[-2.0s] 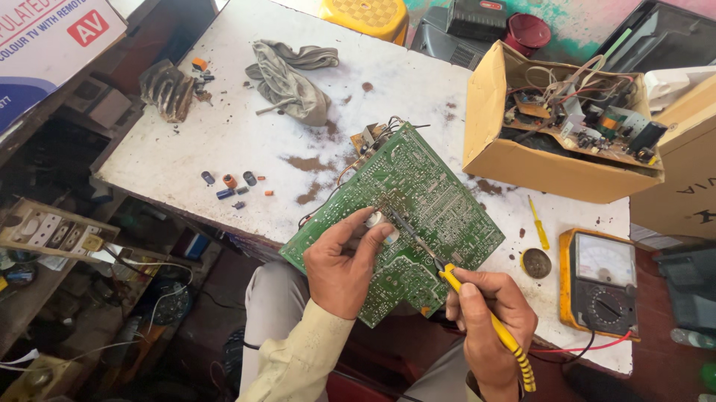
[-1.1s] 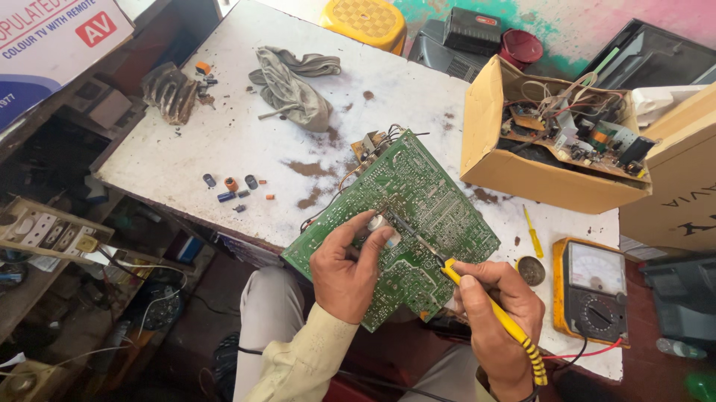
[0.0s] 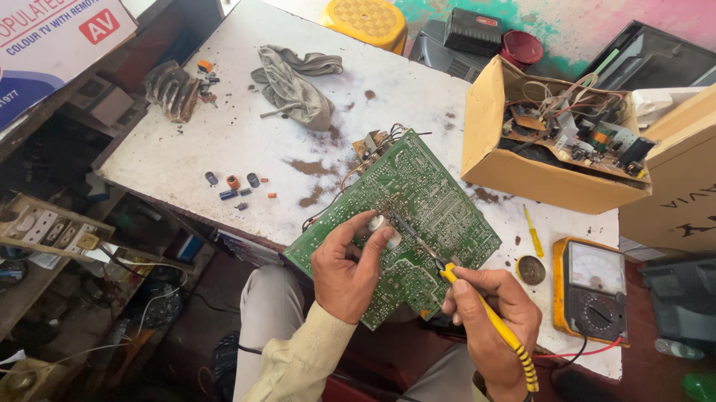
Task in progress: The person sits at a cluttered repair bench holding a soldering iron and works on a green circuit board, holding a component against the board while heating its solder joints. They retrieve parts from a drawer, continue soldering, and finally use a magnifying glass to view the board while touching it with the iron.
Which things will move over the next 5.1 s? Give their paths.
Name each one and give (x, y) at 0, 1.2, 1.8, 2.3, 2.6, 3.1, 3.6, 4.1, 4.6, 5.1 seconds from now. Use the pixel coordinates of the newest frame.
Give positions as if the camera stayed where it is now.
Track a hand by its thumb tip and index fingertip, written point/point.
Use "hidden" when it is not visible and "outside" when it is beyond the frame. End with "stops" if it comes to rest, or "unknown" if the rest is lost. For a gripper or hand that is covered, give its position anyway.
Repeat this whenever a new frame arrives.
yellow soldering iron: (454, 278) (445, 283) (445, 284) (443, 285) (440, 285) (441, 286) (442, 290) (440, 286) (464, 301) (520, 307)
small white solder wire spool: (385, 231) (384, 233) (382, 233) (382, 235) (381, 234) (382, 235) (381, 236) (381, 236) (380, 240) (154, 345)
left hand: (388, 234)/(374, 214) (386, 232)/(372, 214) (385, 234)/(371, 216) (383, 236)/(372, 217) (384, 236)/(371, 217) (383, 235)/(371, 216) (382, 236)/(371, 218) (381, 237)/(369, 219) (377, 245)/(371, 225) (152, 333)/(144, 324)
right hand: (462, 287)/(459, 275) (449, 293)/(450, 279) (448, 295)/(450, 282) (446, 296)/(447, 283) (444, 297)/(444, 284) (445, 295)/(445, 284) (445, 301)/(447, 287) (444, 298)/(445, 284) (475, 312)/(474, 300) (543, 325)/(537, 316)

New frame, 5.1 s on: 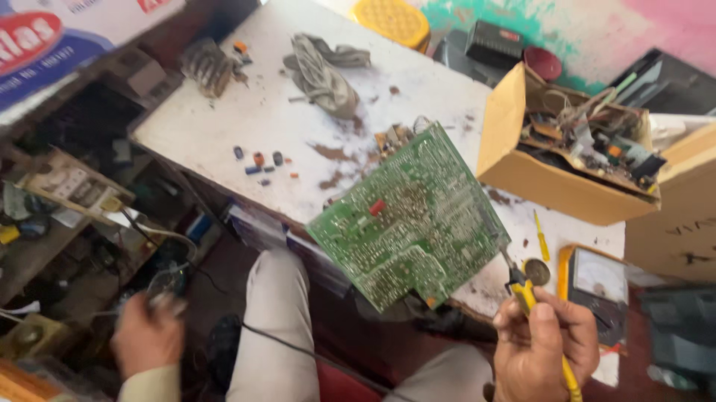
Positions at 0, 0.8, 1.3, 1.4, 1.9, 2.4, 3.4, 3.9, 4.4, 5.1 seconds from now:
yellow soldering iron: (525, 295) (498, 294) (462, 269) (460, 267) (458, 264) (457, 258) (454, 261) (453, 259) (454, 261) (542, 308)
small white solder wire spool: (168, 305) (401, 217) (401, 215) (401, 215) (400, 215) (401, 216) (400, 215) (401, 212) (402, 214) (183, 301)
left hand: (167, 293)/(160, 285) (399, 214)/(391, 202) (401, 213)/(391, 202) (402, 213)/(391, 203) (401, 212)/(391, 201) (401, 212)/(392, 201) (400, 215)/(389, 201) (401, 211)/(390, 197) (404, 211)/(393, 197) (181, 284)/(175, 273)
right hand: (546, 312)/(541, 305) (513, 307)/(514, 296) (468, 276)/(465, 265) (465, 274)/(464, 263) (461, 272)/(462, 261) (466, 261)/(461, 257) (463, 264)/(460, 261) (460, 262)/(459, 260) (462, 266)/(460, 264) (568, 317)/(566, 311)

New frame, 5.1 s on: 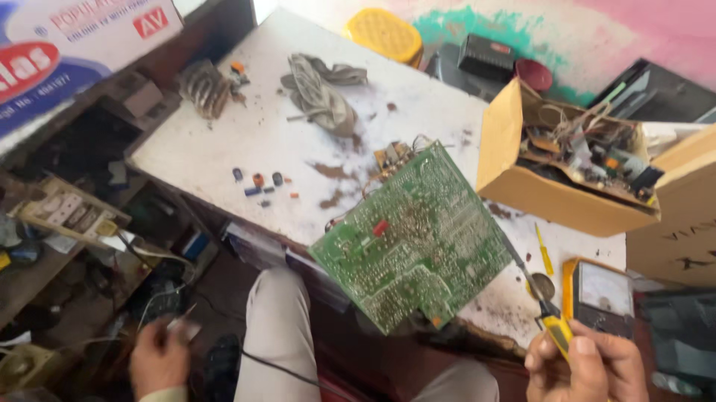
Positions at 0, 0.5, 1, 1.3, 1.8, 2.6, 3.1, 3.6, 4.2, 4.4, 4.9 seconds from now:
yellow soldering iron: (557, 329) (548, 329) (504, 307) (475, 288) (469, 279) (463, 273) (463, 276) (462, 275) stops
small white solder wire spool: (185, 329) (408, 242) (407, 235) stops
left hand: (183, 312)/(177, 300) (410, 239)/(406, 219) (409, 235)/(401, 216) stops
right hand: (585, 339)/(582, 332) (574, 339)/(564, 337) (521, 317)/(519, 308) (485, 296)/(482, 286) (476, 286)/(474, 276) (469, 279)/(467, 274) (468, 280)/(464, 274) (465, 280)/(463, 275) stops

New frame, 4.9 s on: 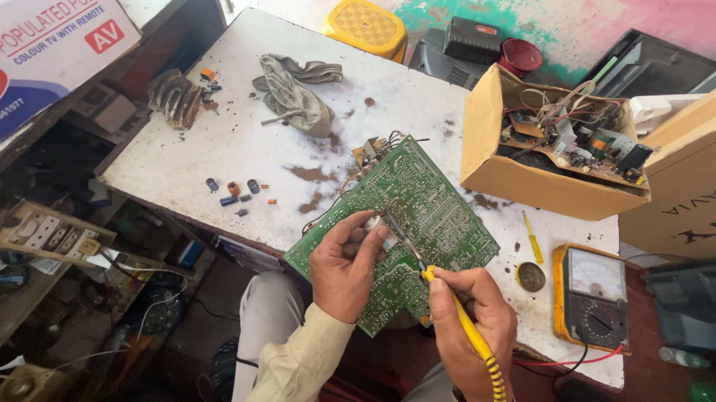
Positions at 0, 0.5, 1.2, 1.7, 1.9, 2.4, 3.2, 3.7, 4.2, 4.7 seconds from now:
yellow soldering iron: (434, 279) (556, 311) (539, 336) outside (663, 399) (619, 370) (609, 355) stops
small white solder wire spool: (381, 232) (377, 242) (370, 257) (496, 288) (535, 295) (535, 285) (538, 286) (539, 288) stops
left hand: (383, 234)/(374, 217) (118, 379)/(104, 376) (366, 258)/(365, 234) (503, 291)/(497, 274) (542, 293)/(531, 279) (545, 288)/(539, 278) (550, 287)/(539, 278) stops
right hand: (439, 285)/(439, 280) (582, 324)/(573, 320) (567, 351)/(557, 349) outside outside (631, 369)/(621, 375) (616, 350)/(608, 355) stops

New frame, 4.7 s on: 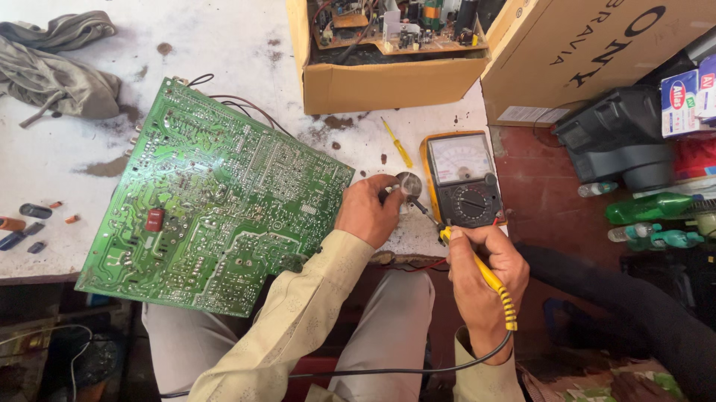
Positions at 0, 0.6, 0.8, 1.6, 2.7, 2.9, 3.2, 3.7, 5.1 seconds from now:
yellow soldering iron: (452, 238) (466, 241) (389, 232) (304, 232) (223, 228) (221, 230) (232, 225) (237, 227) (237, 234)
small white solder wire spool: (396, 195) (303, 216) (189, 225) (167, 208) (165, 205) stops
left hand: (402, 191)/(397, 184) (307, 226)/(300, 195) (183, 225)/(178, 203) (165, 209)/(153, 189) (165, 207)/(152, 189) stops
right hand: (457, 230)/(453, 240) (483, 241)/(484, 244) (407, 231)/(403, 235) (319, 235)/(317, 229) (230, 231)/(226, 225) (227, 233)/(224, 225) (239, 234)/(233, 221) (241, 239)/(237, 225) (239, 247)/(239, 230)

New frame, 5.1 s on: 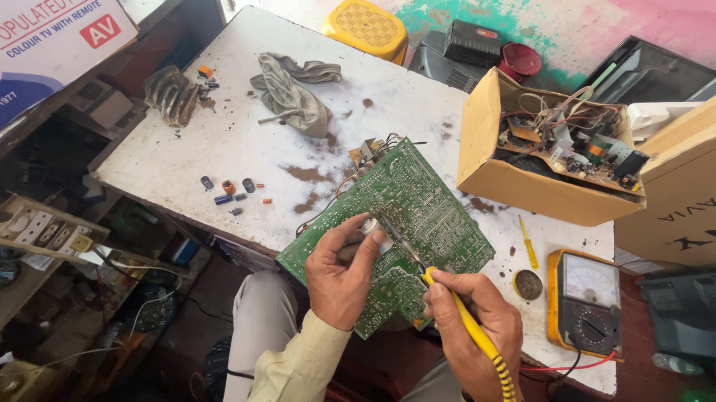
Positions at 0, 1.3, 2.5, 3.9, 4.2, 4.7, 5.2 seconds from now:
yellow soldering iron: (435, 280) (532, 320) (493, 323) (441, 291) (438, 286) (439, 282) (443, 276)
left hand: (379, 237)/(369, 218) (191, 310)/(198, 288) (378, 240)/(369, 225) (379, 240)/(369, 222) stops
right hand: (436, 292)/(436, 278) (557, 329)/(546, 314) (511, 336)/(508, 321) (447, 301)/(444, 285) (444, 294)/(440, 280) (439, 292)/(437, 276) (444, 286)/(440, 271)

